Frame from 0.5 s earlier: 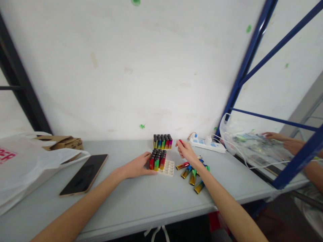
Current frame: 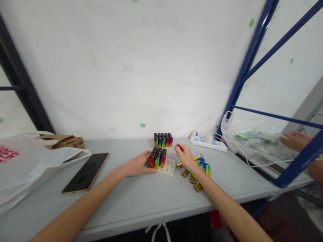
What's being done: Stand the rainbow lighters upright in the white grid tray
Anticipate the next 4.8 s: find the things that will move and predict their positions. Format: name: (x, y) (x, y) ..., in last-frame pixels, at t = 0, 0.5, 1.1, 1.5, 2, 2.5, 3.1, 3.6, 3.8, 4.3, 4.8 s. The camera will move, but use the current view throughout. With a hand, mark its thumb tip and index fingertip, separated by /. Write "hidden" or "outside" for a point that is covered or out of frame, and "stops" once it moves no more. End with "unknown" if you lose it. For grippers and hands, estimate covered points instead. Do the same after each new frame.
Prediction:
red and gold lighter: (179, 147) (178, 148) (168, 160) (165, 161) (162, 164) stops
red and gold lighter: (180, 165) (180, 165) (180, 165) (180, 165) (180, 165) (184, 151) (172, 140) (177, 142) (179, 146) stops
right hand: (174, 146)/(178, 154) (172, 147)/(176, 153) (165, 162)/(169, 167) (162, 164)/(165, 165) (181, 151)/(182, 154) (183, 156)/(183, 154) (175, 136)/(172, 140) (177, 136)/(176, 146) (177, 139)/(179, 150) (177, 139)/(179, 150) (177, 138)/(174, 147)

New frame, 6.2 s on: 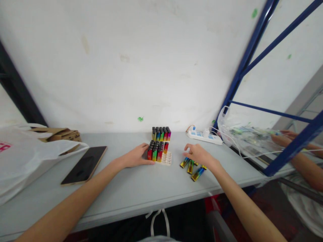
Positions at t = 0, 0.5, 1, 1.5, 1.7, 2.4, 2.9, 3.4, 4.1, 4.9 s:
blue and gold lighter: (185, 162) (177, 139) (175, 139) (175, 140) (176, 140) (173, 141) (166, 148) stops
green and gold lighter: (205, 161) (205, 161) (205, 161) (205, 161) (205, 161) (205, 161) (205, 161) (205, 161) (205, 161) (179, 134)
right hand: (184, 153)/(185, 151) (173, 135)/(173, 138) (174, 132)/(176, 143) (174, 135)/(176, 144) (174, 135)/(176, 144) (172, 135)/(169, 140) (164, 148)/(169, 148) (163, 151)/(167, 152) (201, 156)/(202, 152) (176, 128)/(176, 134)

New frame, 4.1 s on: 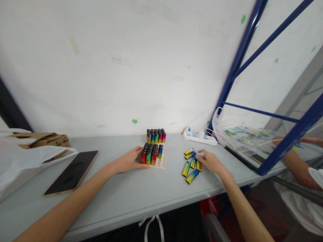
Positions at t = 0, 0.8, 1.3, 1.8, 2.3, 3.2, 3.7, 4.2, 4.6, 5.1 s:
green and gold lighter: (199, 165) (173, 137) (174, 141) (173, 143) (169, 147) (160, 154) stops
silver and gold lighter: (189, 152) (189, 152) (189, 152) (189, 152) (189, 152) (189, 152) (180, 145) (170, 141) (171, 143) (172, 143)
right hand: (197, 157)/(197, 154) (171, 130)/(171, 136) (171, 140)/(173, 147) (168, 143)/(172, 148) (165, 143)/(166, 147) (166, 145)/(171, 151) (179, 146)/(179, 144) (167, 140)/(170, 147) (168, 143)/(173, 150) (168, 143)/(172, 149)

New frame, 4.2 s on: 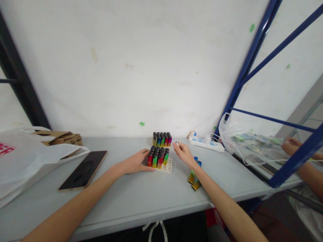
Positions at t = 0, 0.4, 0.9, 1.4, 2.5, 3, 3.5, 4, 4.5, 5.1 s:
silver and gold lighter: (177, 145) (177, 147) (178, 147) (173, 156) (165, 161) stops
blue and gold lighter: (196, 159) (196, 159) (196, 159) (196, 159) (195, 159) (182, 142) (180, 146) (179, 147) (179, 148) (175, 155)
right hand: (173, 143)/(176, 151) (174, 147)/(179, 154) (174, 146)/(178, 153) (170, 150)/(174, 156) (192, 157)/(196, 157) (178, 139)/(178, 141) (178, 139)/(179, 151) (178, 141)/(180, 151) (178, 143)/(180, 152) (173, 152)/(173, 152)

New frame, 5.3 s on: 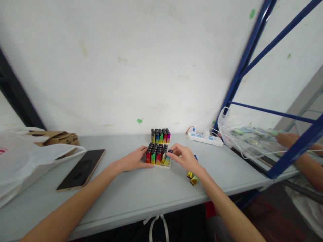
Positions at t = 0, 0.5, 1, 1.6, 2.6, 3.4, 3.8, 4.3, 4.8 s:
blue and gold lighter: (195, 158) (195, 158) (197, 161) (182, 131) (174, 143) (168, 148) stops
blue and gold lighter: (194, 180) (194, 180) (194, 180) (194, 180) (194, 180) (194, 180) (194, 180) (194, 147) (179, 138)
right hand: (167, 154)/(169, 155) (162, 158)/(166, 157) (194, 158)/(195, 153) (176, 135)/(177, 142) (171, 142)/(171, 147) (166, 153)/(167, 152) (196, 165)/(199, 160) (191, 149)/(190, 147) (174, 135)/(175, 144)

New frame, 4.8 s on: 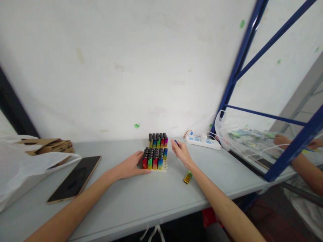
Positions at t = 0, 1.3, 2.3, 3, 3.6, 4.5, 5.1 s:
blue and gold lighter: (177, 144) (175, 145) (166, 156) (166, 156) (166, 156) hidden hidden
green and gold lighter: (188, 177) (188, 177) (188, 177) (176, 143) (179, 148) (168, 158) (166, 160)
right hand: (172, 140)/(173, 149) (171, 145)/(171, 150) (181, 156)/(185, 155) (172, 143)/(173, 148) (174, 146)/(178, 154) (169, 153)/(171, 157) (171, 149)/(174, 155)

